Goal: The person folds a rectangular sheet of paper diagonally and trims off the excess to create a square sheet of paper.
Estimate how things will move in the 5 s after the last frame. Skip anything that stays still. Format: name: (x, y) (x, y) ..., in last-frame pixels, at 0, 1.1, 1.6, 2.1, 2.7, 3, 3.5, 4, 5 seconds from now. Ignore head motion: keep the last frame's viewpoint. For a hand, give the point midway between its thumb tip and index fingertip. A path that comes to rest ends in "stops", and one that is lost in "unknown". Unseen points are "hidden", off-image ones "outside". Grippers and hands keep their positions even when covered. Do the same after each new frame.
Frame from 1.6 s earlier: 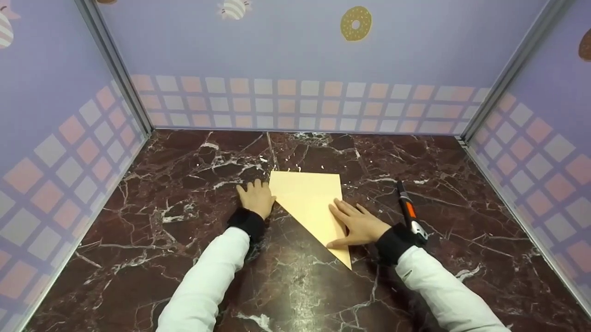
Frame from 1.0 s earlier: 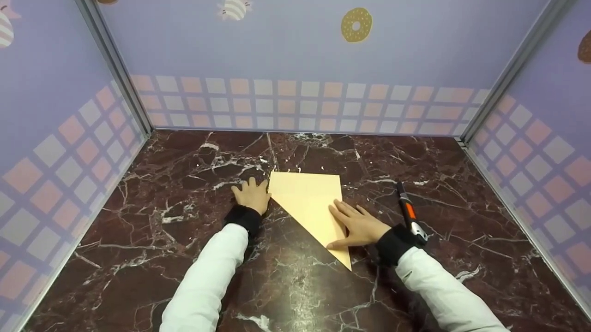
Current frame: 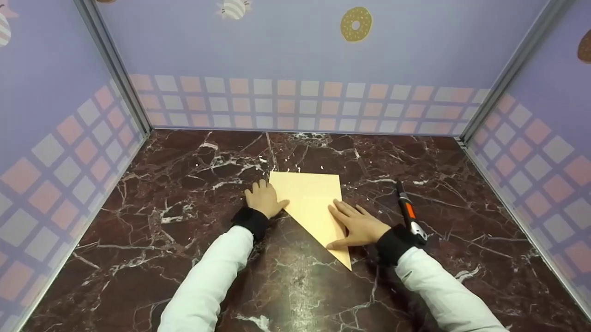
yellow sheet of paper: (316, 204) (317, 202) (315, 203) (316, 200) (317, 197) (317, 198) (318, 201) (318, 206) (323, 216)

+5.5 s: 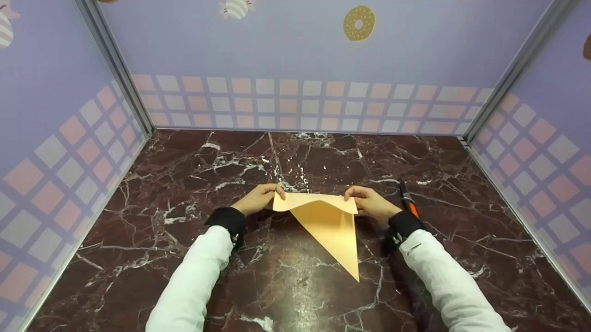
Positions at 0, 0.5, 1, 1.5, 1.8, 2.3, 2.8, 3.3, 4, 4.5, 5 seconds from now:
left hand: (278, 194) (285, 191) (283, 190) (288, 198) (294, 204) (300, 205) (303, 202) (313, 198) (312, 198) (309, 199) (302, 200)
right hand: (343, 197) (337, 197) (336, 198) (335, 199) (335, 200) (330, 202) (321, 201) (320, 199) (328, 200) (332, 201) (337, 201)

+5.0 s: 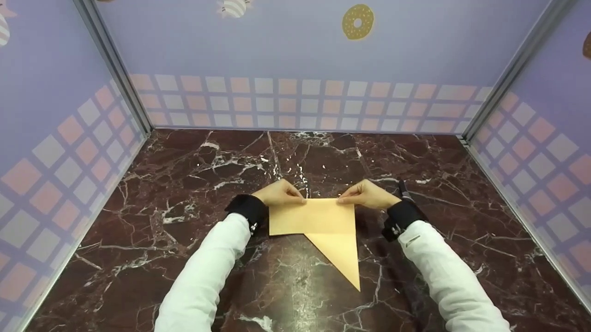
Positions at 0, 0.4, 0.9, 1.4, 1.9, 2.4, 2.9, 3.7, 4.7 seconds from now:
left hand: (301, 199) (289, 199) (284, 200) (282, 198) (279, 196) (279, 196) (280, 195) (289, 199) (304, 203)

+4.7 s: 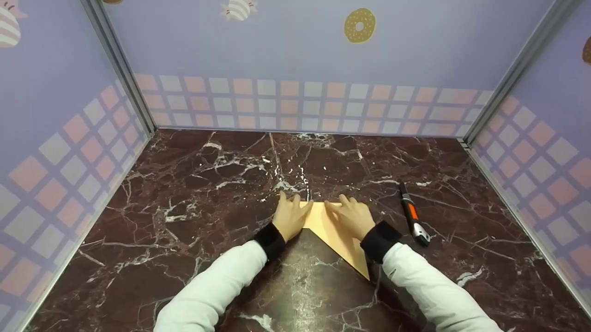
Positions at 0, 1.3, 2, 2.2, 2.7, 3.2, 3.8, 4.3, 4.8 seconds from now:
yellow sheet of paper: (328, 225) (324, 226) (327, 225) (328, 226) (327, 225) (329, 225) (329, 226) (323, 223) (312, 216)
left hand: (305, 203) (311, 207) (302, 206) (303, 206) (302, 206) (303, 206) (311, 223) (311, 219) (309, 205)
right hand: (327, 203) (319, 204) (331, 204) (330, 206) (330, 206) (336, 208) (341, 211) (340, 212) (336, 221)

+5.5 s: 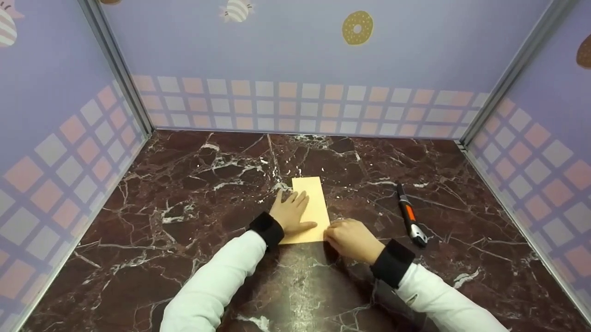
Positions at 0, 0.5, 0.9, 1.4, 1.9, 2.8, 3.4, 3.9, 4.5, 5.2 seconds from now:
black and orange utility knife: (409, 214) (409, 214) (409, 214) (409, 214) (409, 214) (410, 208) (411, 212) (408, 211) (384, 216) (353, 230)
left hand: (308, 206) (310, 207) (305, 207) (295, 208) stops
right hand: (326, 235) (318, 214) (316, 212) (316, 212) (318, 213) (395, 201) (405, 213) (405, 210) (381, 213) (352, 228)

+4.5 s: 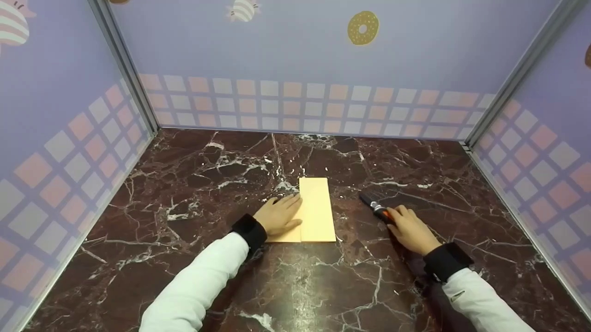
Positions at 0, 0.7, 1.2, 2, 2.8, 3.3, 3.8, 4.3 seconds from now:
black and orange utility knife: (387, 216) (356, 230) (341, 243) (336, 251) (342, 251) (349, 251) stops
right hand: (384, 213) (355, 228) (341, 241) (337, 248) (344, 250) (349, 251) stops

